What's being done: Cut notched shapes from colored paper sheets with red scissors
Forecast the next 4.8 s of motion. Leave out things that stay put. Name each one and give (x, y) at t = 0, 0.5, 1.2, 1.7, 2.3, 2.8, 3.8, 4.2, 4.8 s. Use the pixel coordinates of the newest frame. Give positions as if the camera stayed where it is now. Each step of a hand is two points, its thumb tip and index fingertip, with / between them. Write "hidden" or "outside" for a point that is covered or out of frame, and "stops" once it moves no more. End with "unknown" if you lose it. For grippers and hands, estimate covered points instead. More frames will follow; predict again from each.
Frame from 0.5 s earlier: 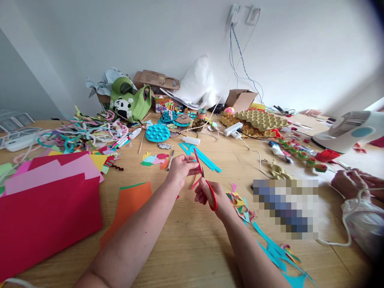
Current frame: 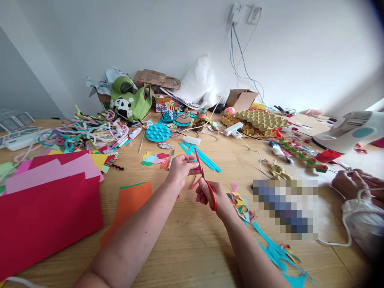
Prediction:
red-handled scissors: (207, 187) (207, 187) (207, 187) (207, 187) (207, 186) (207, 186) (236, 178) stops
thin red paper strip: (198, 161) (198, 161) (198, 161) (198, 160) (198, 160) (198, 160) (197, 170) (196, 173) (201, 180)
left hand: (199, 164)/(196, 159) (199, 165)/(196, 160) (200, 165)/(196, 160) (199, 164)/(195, 159) (199, 164)/(195, 159) (199, 164)/(195, 159) (197, 179)/(199, 180) (201, 182)/(195, 179) (194, 180)/(193, 181)
right hand: (197, 179)/(196, 193) (197, 179)/(197, 194) (198, 179)/(197, 193) (197, 179)/(197, 194) (197, 180)/(198, 195) (197, 180)/(197, 194) (232, 168)/(222, 178) stops

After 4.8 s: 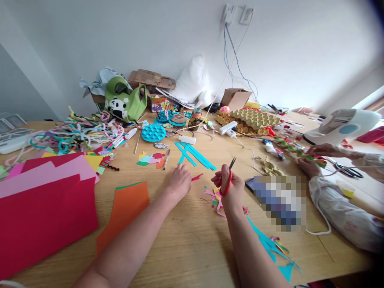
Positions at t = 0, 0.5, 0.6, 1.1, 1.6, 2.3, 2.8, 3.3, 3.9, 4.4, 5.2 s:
red-handled scissors: (229, 175) (231, 175) (232, 175) (231, 174) (232, 175) (232, 174) (226, 176) (233, 177) (192, 191) (185, 196) (202, 186)
thin red paper strip: (196, 178) (201, 173) (201, 173) (204, 170) (201, 172) (197, 176) stops
small red paper rectangle: hidden hidden hidden hidden (166, 200) (166, 200) (166, 200) (164, 201) (168, 187) (167, 188) (159, 194)
left hand: (190, 179)/(189, 179) (195, 176)/(195, 174) (196, 179)/(194, 175) (203, 175)/(200, 173) (197, 179)/(198, 175) (191, 180)/(193, 176) (177, 181)/(177, 177) (165, 197)/(168, 193) (171, 182)/(169, 180) (164, 179)/(162, 181) (157, 194)/(157, 198)
right hand: (225, 166)/(216, 175) (227, 166)/(218, 174) (228, 166)/(218, 175) (226, 166)/(217, 174) (228, 166)/(219, 174) (228, 165)/(219, 174) (218, 168)/(214, 174) (233, 168)/(225, 172) (176, 194)/(179, 187) (173, 201)/(177, 201) (193, 184)/(191, 179)

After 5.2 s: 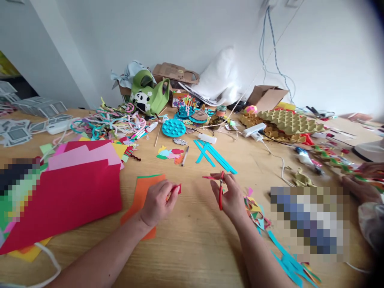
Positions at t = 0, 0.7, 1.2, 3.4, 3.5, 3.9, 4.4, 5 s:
red-handled scissors: (221, 189) (209, 188) (213, 186) (224, 192) (222, 192) (230, 187) (203, 198) (222, 188)
small red paper rectangle: (178, 190) (197, 173) (196, 188) stops
notched orange paper sheet: (142, 202) (142, 202) (142, 202) (182, 209) (187, 209) (195, 192) (176, 176) (188, 189)
left hand: (175, 190)/(175, 193) (176, 193)/(178, 189) (167, 182)/(170, 183) (176, 180)/(174, 175) (184, 182)/(181, 178) (196, 190)/(199, 188) (176, 174)/(179, 174) (176, 172)/(187, 184)
right hand: (211, 185)/(210, 180) (201, 182)/(204, 185) (207, 181)/(211, 184) (222, 186)/(207, 189) (209, 187)/(207, 193) (217, 181)/(217, 187) (203, 193)/(201, 197) (208, 182)/(210, 189)

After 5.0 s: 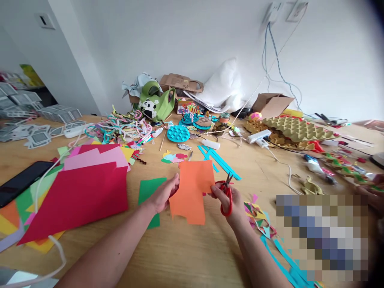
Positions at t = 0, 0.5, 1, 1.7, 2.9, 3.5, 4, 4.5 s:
red-handled scissors: (226, 192) (225, 193) (219, 194) (232, 193) (210, 203) stops
notched orange paper sheet: (191, 191) (190, 191) (185, 196) (189, 211) (182, 186) stops
left hand: (180, 175)/(191, 187) (176, 174)/(189, 189) (187, 189)/(192, 191) (192, 203)/(197, 201) (181, 180)/(184, 181) stops
right hand: (212, 186)/(214, 193) (210, 187)/(212, 193) (206, 190)/(208, 196) (217, 185)/(217, 189) (198, 198)/(199, 209) (197, 197)/(202, 210) stops

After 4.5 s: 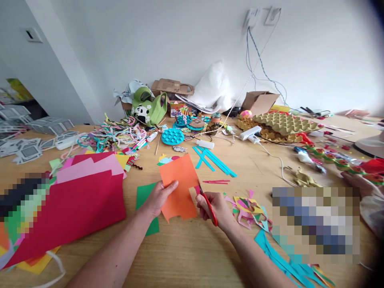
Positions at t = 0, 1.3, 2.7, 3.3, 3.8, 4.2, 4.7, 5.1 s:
notched orange paper sheet: (179, 187) (180, 189) (181, 192) (181, 194) (181, 194) (182, 196) stops
left hand: (178, 183)/(182, 182) (180, 184)/(184, 180) (183, 186)/(187, 185) (183, 188)/(188, 184) (183, 189)/(188, 187) (184, 189)/(189, 188) stops

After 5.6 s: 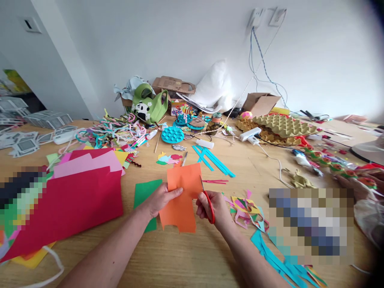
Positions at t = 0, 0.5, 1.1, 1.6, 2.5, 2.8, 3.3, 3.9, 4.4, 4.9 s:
notched orange paper sheet: (181, 197) (180, 199) (182, 201) (182, 201) (182, 203) (182, 203) (182, 204) (182, 205) stops
left hand: (184, 190)/(189, 188) (184, 191)/(190, 187) (186, 192)/(192, 190) (186, 192)/(192, 189) (186, 194)/(192, 190) (186, 194)/(192, 192) (186, 195)/(192, 190) (187, 196)/(193, 191) stops

